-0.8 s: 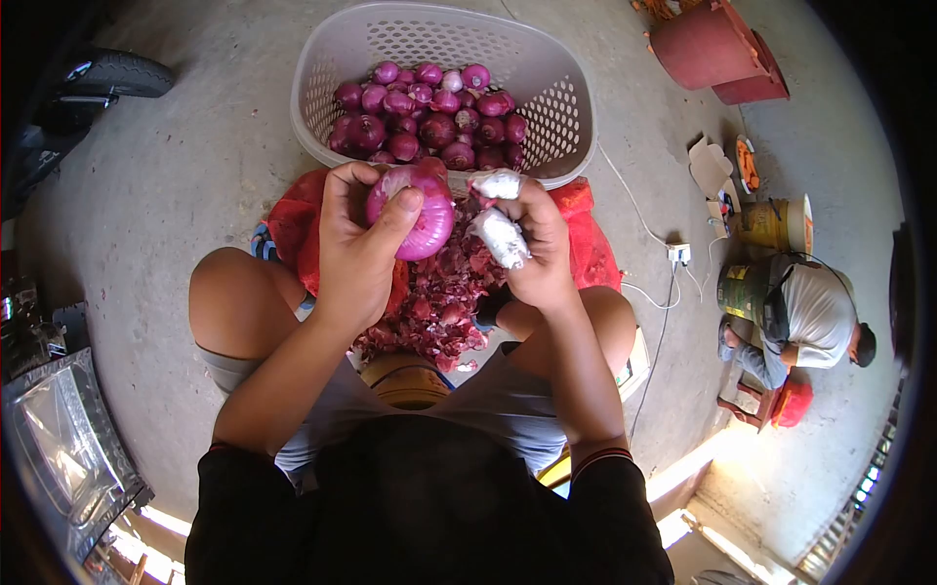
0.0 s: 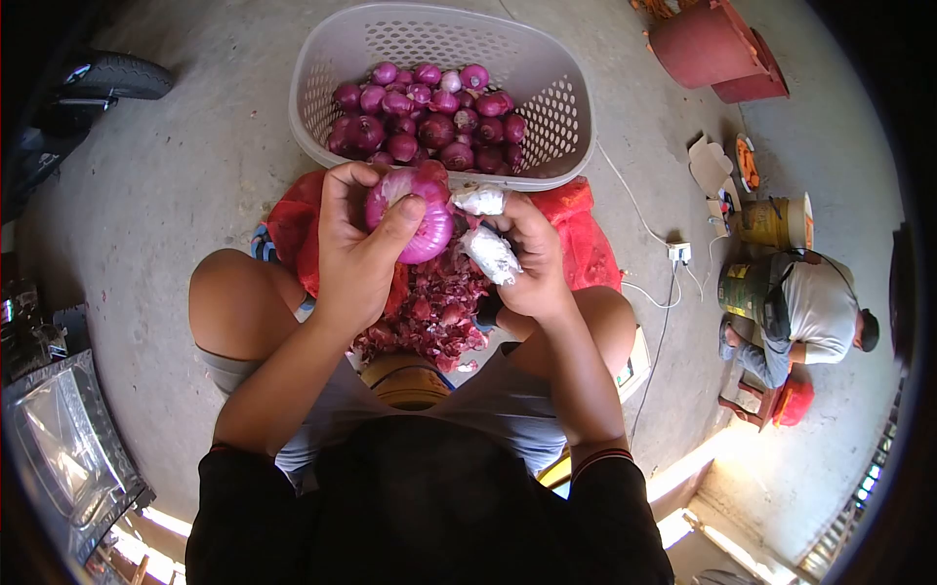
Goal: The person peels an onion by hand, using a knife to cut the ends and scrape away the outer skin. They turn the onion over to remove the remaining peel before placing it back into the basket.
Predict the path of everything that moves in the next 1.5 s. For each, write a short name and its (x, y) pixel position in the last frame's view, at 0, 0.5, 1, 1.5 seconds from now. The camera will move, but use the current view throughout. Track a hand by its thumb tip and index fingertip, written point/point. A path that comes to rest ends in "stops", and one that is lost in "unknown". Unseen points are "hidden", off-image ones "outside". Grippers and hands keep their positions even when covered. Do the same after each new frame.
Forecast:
right hand: (463, 248)/(465, 199) (452, 258)/(468, 204) (458, 254)/(462, 202) (465, 241)/(487, 172)

